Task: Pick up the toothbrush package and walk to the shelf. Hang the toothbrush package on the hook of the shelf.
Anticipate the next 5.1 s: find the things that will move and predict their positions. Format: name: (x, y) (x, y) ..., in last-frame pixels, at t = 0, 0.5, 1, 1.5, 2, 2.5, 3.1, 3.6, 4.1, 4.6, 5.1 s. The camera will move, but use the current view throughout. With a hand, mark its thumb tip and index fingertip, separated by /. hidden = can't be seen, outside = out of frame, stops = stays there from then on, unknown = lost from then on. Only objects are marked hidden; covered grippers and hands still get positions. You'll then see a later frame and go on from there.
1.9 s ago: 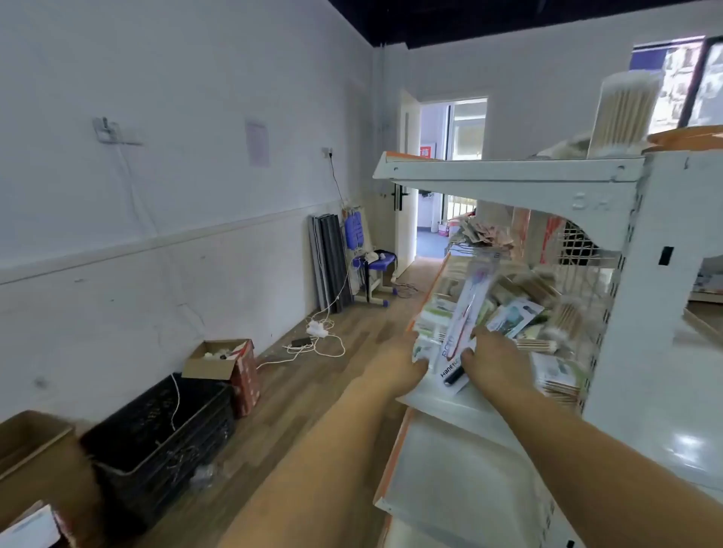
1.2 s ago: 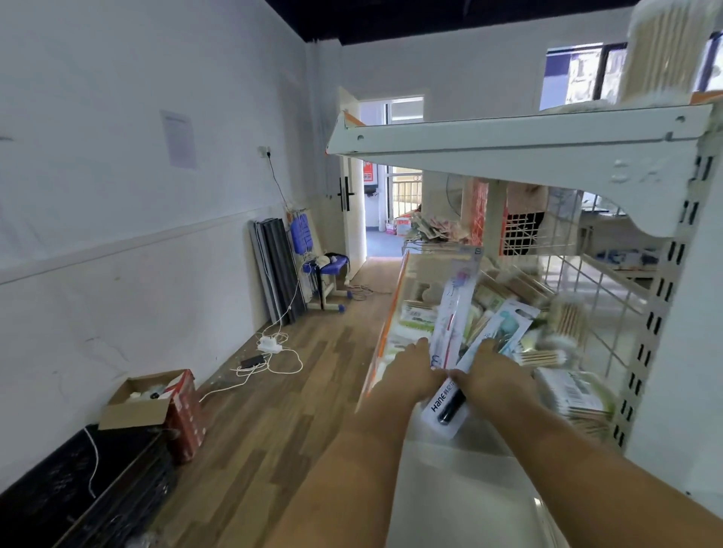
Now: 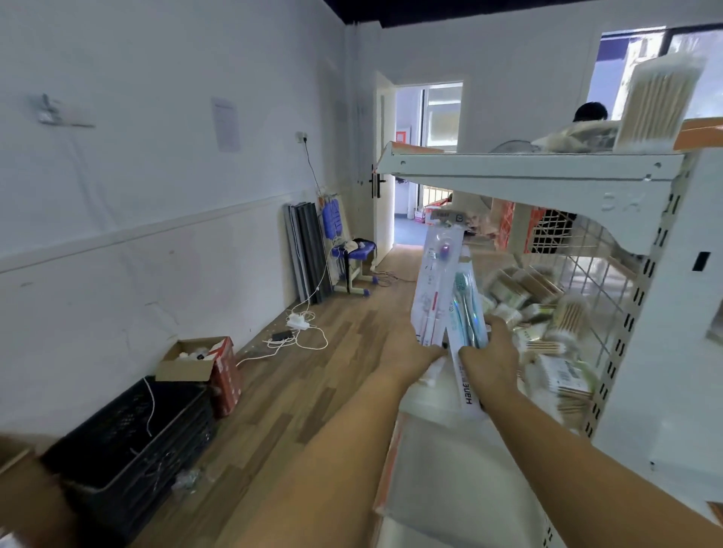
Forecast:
pink toothbrush package: (436, 282) (313, 289) (234, 261) (221, 231) (235, 222) (255, 203) (288, 193) (314, 195) (350, 191) (396, 199) (432, 206)
green toothbrush package: (468, 334) (371, 324) (293, 277) (276, 248) (276, 240) (289, 216) (312, 197) (333, 197) (362, 190) (396, 197) (413, 201)
left hand: (436, 345)/(429, 325) (318, 360)/(302, 333) (252, 318)/(231, 305) (232, 274)/(217, 263) (240, 259)/(230, 246) (261, 229)/(251, 220) (291, 211)/(284, 203) (317, 210)/(312, 204) (350, 206)/(347, 200) (393, 215)/(392, 208) (426, 223)/(429, 216)
right hand: (466, 346)/(475, 318) (370, 332)/(378, 317) (286, 279)/(295, 273) (268, 246)/(276, 240) (267, 238)/(274, 232) (281, 214)/(286, 209) (306, 195)/(311, 193) (328, 196)/(332, 195) (360, 192)/(362, 189) (401, 203)/(404, 200) (428, 210)/(430, 208)

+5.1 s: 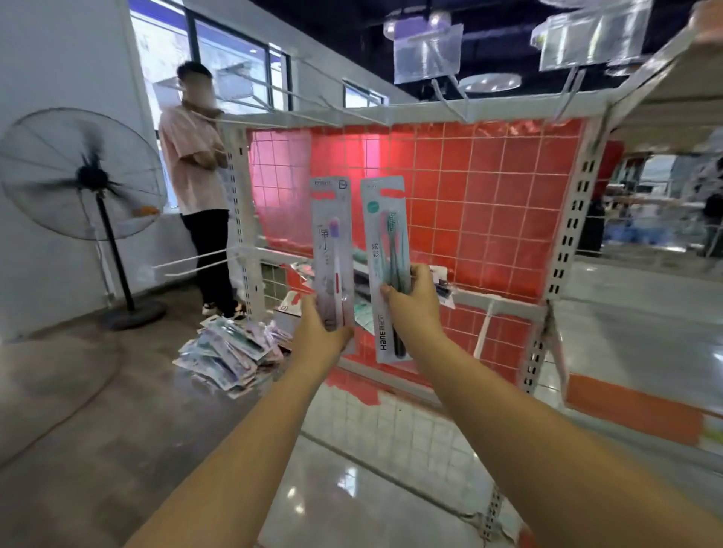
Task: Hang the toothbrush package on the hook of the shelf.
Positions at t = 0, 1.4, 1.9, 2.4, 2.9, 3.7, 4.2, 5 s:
pink toothbrush package: (333, 262) (450, 212) (455, 203) (451, 188) (446, 200) (445, 172) (438, 169) (457, 162)
green toothbrush package: (389, 269) (544, 179) (557, 183) (548, 182) (540, 180) stops
left hand: (356, 326)/(329, 299) (468, 272)/(447, 246) (469, 264)/(447, 237) (456, 251)/(441, 226) (455, 270)/(438, 241) (454, 238)/(432, 204) (448, 231)/(423, 202) (460, 216)/(444, 197)
right hand: (383, 280)/(393, 270) (535, 190)/(551, 175) (550, 191)/(558, 183) (550, 187)/(555, 180) (519, 256)/(511, 257) (500, 301)/(501, 307) (504, 300)/(502, 304) (504, 277)/(503, 278)

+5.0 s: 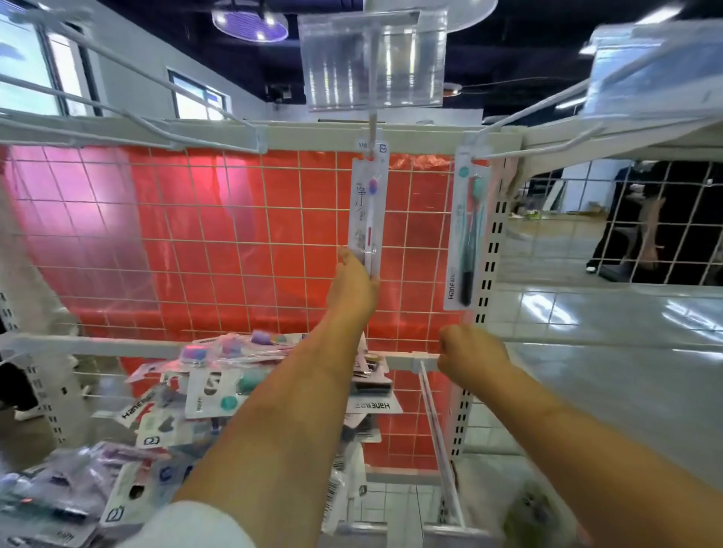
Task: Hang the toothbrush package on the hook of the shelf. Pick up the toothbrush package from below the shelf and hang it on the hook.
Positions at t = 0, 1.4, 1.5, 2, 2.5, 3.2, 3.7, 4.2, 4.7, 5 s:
pink toothbrush package: hidden (245, 367) (245, 367) (245, 367) (245, 367) (245, 367) (234, 363) (275, 337) (251, 321) (201, 323)
green toothbrush package: (243, 392) (243, 392) (243, 392) (278, 396) (275, 405) (287, 400) (316, 428) (387, 443) (449, 469) (517, 475)
left hand: (376, 275)/(350, 248) (221, 382)/(224, 330) (213, 376)/(215, 329) (205, 344)/(207, 313) (191, 346)/(188, 325) (186, 345)/(182, 332) (225, 339)/(141, 348) (307, 330)/(305, 344) (264, 307)/(256, 308) (229, 304)/(216, 291)
right hand: (446, 351)/(442, 350) (348, 420)/(335, 387) (337, 414)/(321, 358) (302, 436)/(287, 331) (275, 426)/(269, 351) (291, 404)/(276, 348) (312, 419)/(298, 348) (367, 425)/(347, 332) (402, 435)/(383, 344) (432, 441)/(430, 362)

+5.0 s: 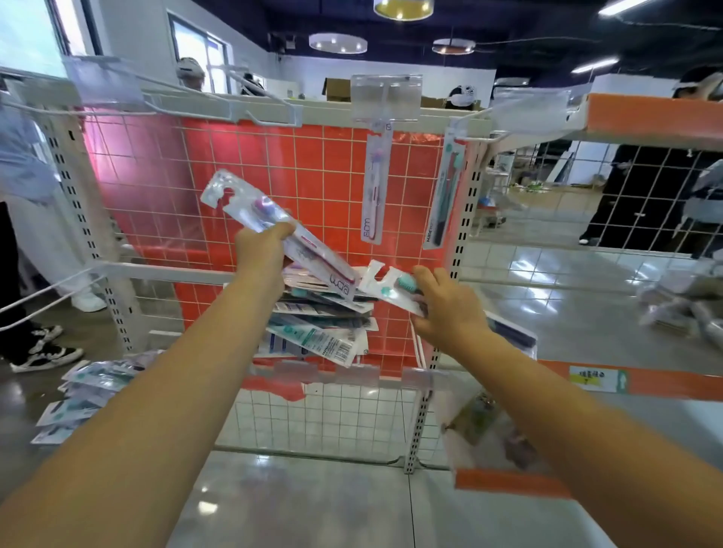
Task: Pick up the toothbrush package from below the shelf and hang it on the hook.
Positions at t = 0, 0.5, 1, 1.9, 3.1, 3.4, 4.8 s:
pink toothbrush package: (282, 234) (349, 285) (352, 286) (358, 266) (389, 200) (394, 201) (377, 184)
green toothbrush package: (444, 307) (452, 287) (463, 289) (467, 288) (464, 284) (471, 282) (450, 258)
left hand: (295, 226)/(287, 219) (357, 265)/(355, 251) (361, 269)/(360, 254) (369, 252)/(367, 240) (403, 192)/(405, 183) (406, 190)/(402, 179) (388, 177)/(385, 175)
right hand: (408, 311)/(409, 269) (419, 284)/(461, 229) (426, 277)/(475, 230) (432, 276)/(474, 234) (431, 271)/(467, 232) (439, 269)/(476, 230) (423, 244)/(462, 214)

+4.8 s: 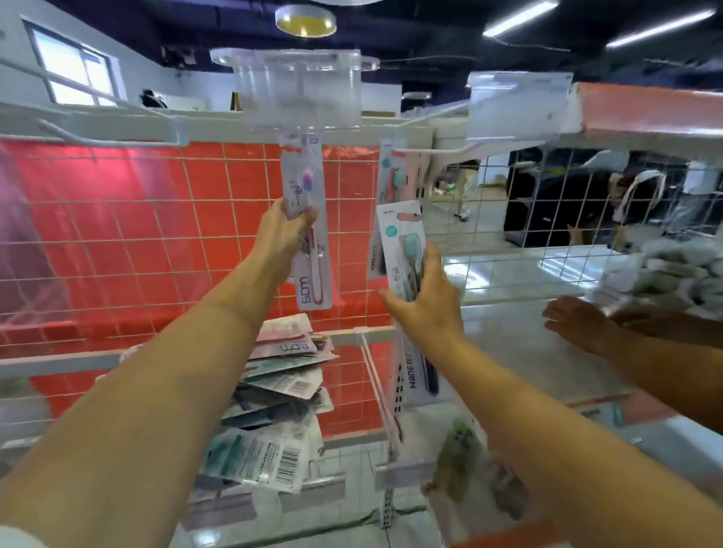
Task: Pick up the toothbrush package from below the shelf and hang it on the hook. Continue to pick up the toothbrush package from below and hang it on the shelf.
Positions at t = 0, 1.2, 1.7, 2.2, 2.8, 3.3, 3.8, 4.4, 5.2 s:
green toothbrush package: (415, 303) (421, 291) (435, 267) (450, 247) (409, 225) (400, 214) (387, 208) stops
left hand: (319, 206)/(314, 203) (296, 294)/(288, 311) (307, 323)/(295, 338) (297, 329)/(288, 345) (289, 312)/(280, 328) (282, 303)/(269, 322) (247, 297)/(236, 311) (167, 336)/(163, 338) (131, 344)/(136, 346)
right hand: (378, 289)/(419, 245) (387, 279)/(421, 233) (399, 256)/(436, 203) (416, 234)/(470, 184) (382, 213)/(434, 173) (380, 210)/(421, 170) (368, 286)/(378, 254) (305, 349)/(297, 323) (271, 373)/(235, 317)

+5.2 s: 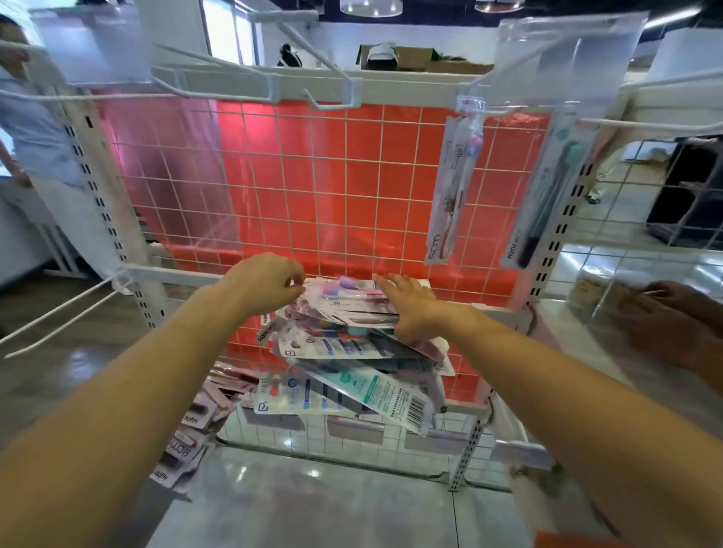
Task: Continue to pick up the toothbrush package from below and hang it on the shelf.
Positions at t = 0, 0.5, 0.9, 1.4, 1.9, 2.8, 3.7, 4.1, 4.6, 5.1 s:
pink toothbrush package: (356, 305) (357, 305) (354, 307) (344, 324) (353, 320) (380, 285) (411, 246) (453, 222) (499, 219) (557, 229)
green toothbrush package: (359, 332) (359, 332) (359, 332) hidden hidden (363, 308) (396, 278) (416, 259) (411, 264) (397, 266)
left hand: (301, 280)/(301, 282) (292, 279)/(296, 286) (288, 276)/(292, 281) (279, 277)/(283, 283) (278, 278)/(283, 281) (332, 322)/(327, 302) (440, 290)/(434, 284) (449, 273)/(455, 272) (433, 269)/(436, 267) (412, 273)/(418, 268)
right hand: (402, 329)/(375, 273) (389, 325)/(366, 285) (381, 325)/(364, 296) (376, 336)/(360, 313) (377, 328)/(367, 306) (424, 300)/(403, 284) (437, 299)/(425, 243) (472, 289)/(475, 221) (465, 296)/(538, 223) (508, 293)/(584, 229)

